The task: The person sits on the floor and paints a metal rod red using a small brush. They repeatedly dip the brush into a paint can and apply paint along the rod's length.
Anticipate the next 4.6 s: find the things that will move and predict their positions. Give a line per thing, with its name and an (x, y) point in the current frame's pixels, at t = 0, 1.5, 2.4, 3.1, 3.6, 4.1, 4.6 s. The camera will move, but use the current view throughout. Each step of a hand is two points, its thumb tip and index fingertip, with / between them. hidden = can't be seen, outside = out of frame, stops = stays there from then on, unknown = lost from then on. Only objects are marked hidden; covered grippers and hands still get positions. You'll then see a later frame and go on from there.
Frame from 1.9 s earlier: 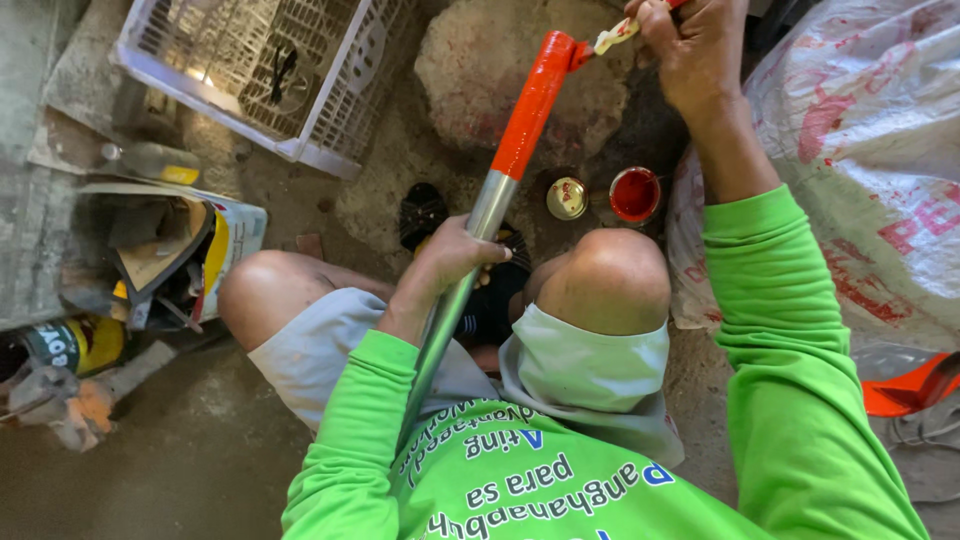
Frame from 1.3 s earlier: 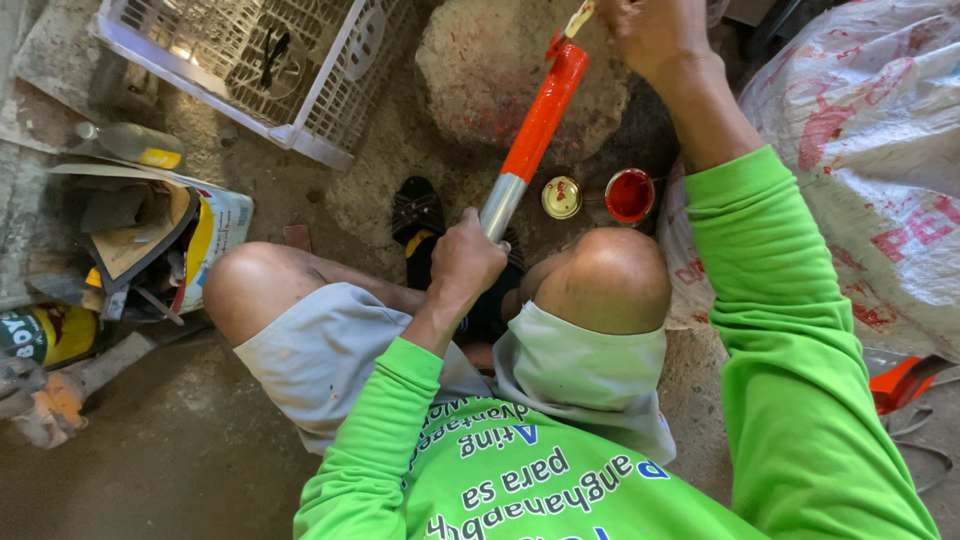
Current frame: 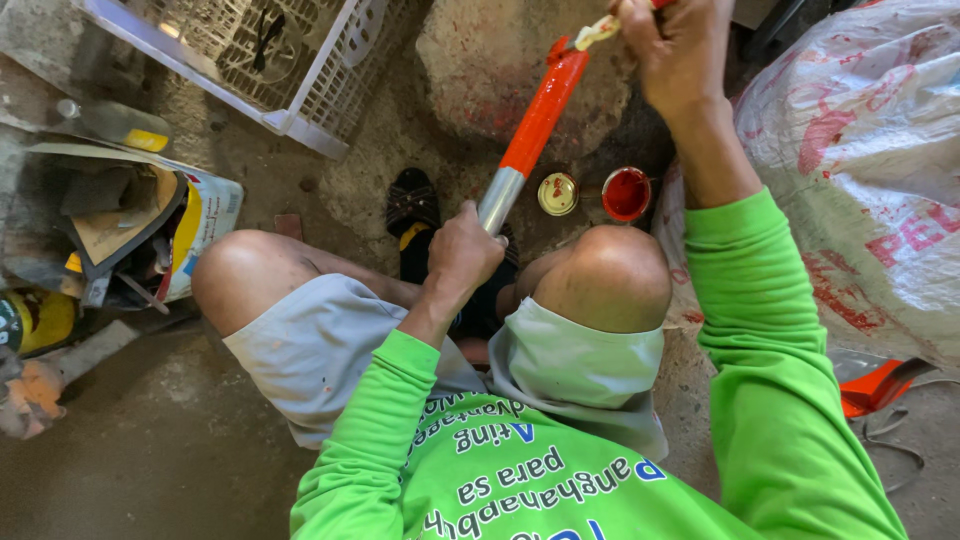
small red-handled paintbrush: (598, 30) (627, 69) (564, 57) (627, 100) (605, 80) (550, 53) (577, 78)
left hand: (502, 236)/(473, 218) (509, 239)/(499, 222) (511, 242)/(488, 212) (503, 238)/(492, 230) (508, 238)/(495, 222) (507, 235)/(482, 211) (507, 235)/(484, 207)
right hand: outside/(621, 14) (658, 53)/(642, 55) (572, 13)/(585, 32) (655, 90)/(639, 90) (632, 60)/(616, 67) (569, 14)/(575, 38) (600, 50)/(592, 58)

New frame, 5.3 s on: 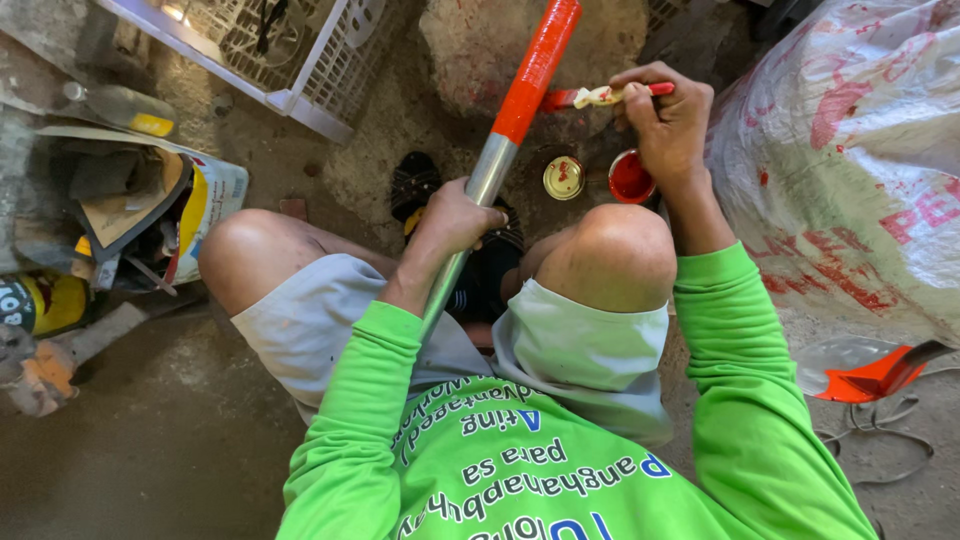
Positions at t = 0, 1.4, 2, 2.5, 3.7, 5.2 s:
small red-handled paintbrush: (603, 96) (600, 105) (572, 95) (514, 68) (565, 104) (629, 134)
right hand: (632, 82)/(616, 83) (624, 89)/(612, 90) (590, 69)/(583, 77) (508, 27)/(526, 27) (582, 82)/(574, 88) (657, 122)/(642, 123)

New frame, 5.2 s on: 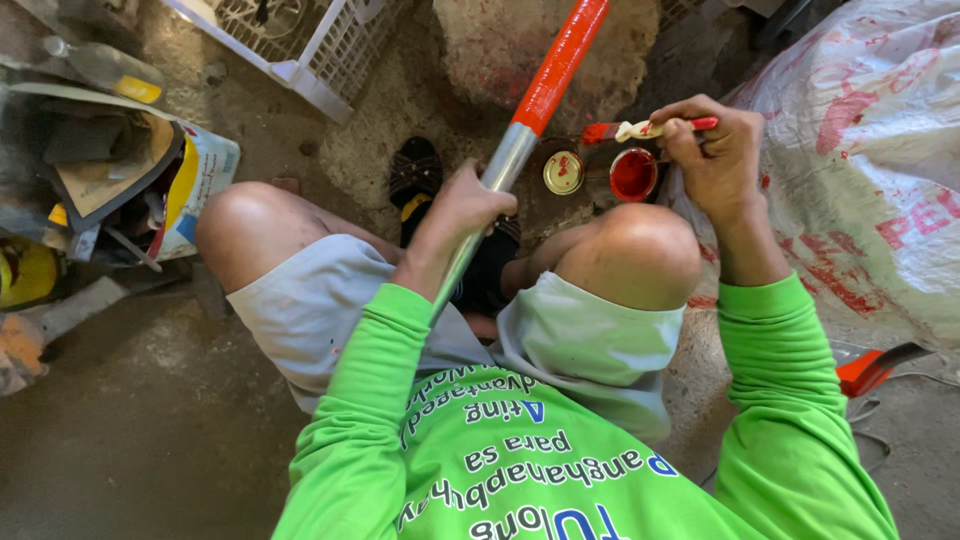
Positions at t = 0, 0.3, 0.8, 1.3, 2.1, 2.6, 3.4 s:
metal rod with red-painted end: (490, 187) (478, 190) (492, 194) (490, 199) (501, 206) (495, 205) (499, 197)
small red-handled paintbrush: (643, 131) (665, 128) (637, 109) (632, 104) (560, 80) (571, 98) (599, 118)
left hand: (512, 204)/(486, 172) (500, 205)/(506, 197) (518, 209)/(517, 202) (522, 208)/(516, 202) (511, 205)/(492, 184) stops
right hand: (672, 120)/(657, 120) (702, 113)/(684, 122) (677, 104)/(655, 107) (671, 92)/(649, 97) (589, 46)/(581, 69) (596, 79)/(585, 94) (630, 94)/(612, 104)

